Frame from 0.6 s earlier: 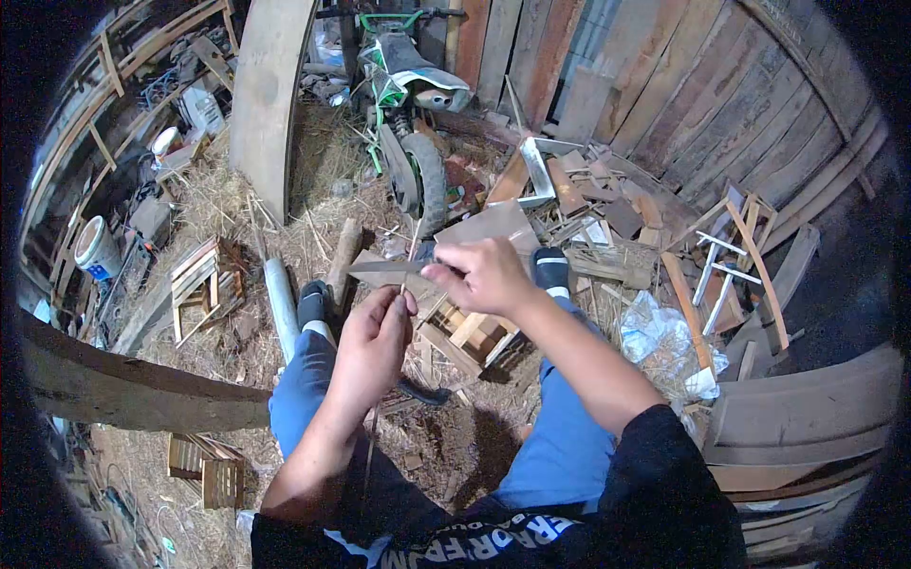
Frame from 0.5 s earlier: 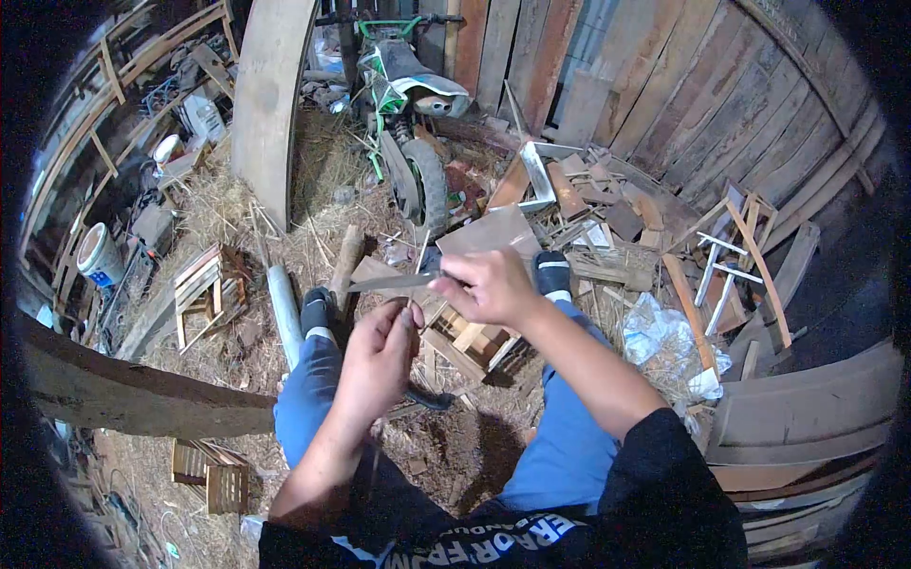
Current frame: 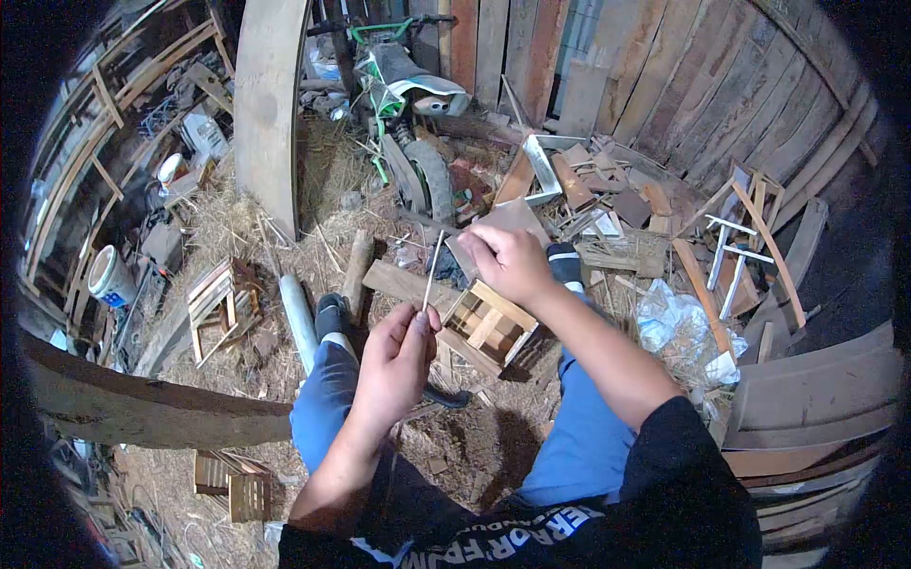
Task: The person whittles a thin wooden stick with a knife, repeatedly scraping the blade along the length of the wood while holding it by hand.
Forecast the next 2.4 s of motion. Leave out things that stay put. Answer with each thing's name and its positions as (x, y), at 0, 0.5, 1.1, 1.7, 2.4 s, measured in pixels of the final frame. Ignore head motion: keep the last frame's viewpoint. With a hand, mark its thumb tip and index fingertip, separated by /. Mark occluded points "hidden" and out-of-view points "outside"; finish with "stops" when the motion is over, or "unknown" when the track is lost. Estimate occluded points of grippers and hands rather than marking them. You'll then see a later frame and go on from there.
steel-bladed knife: (458, 236) (416, 281) (445, 245) (434, 245) (420, 272)
right hand: (460, 238)/(479, 247) (439, 283)/(457, 275) (455, 246)/(477, 253) (458, 254)/(478, 264) (443, 282)/(467, 277)

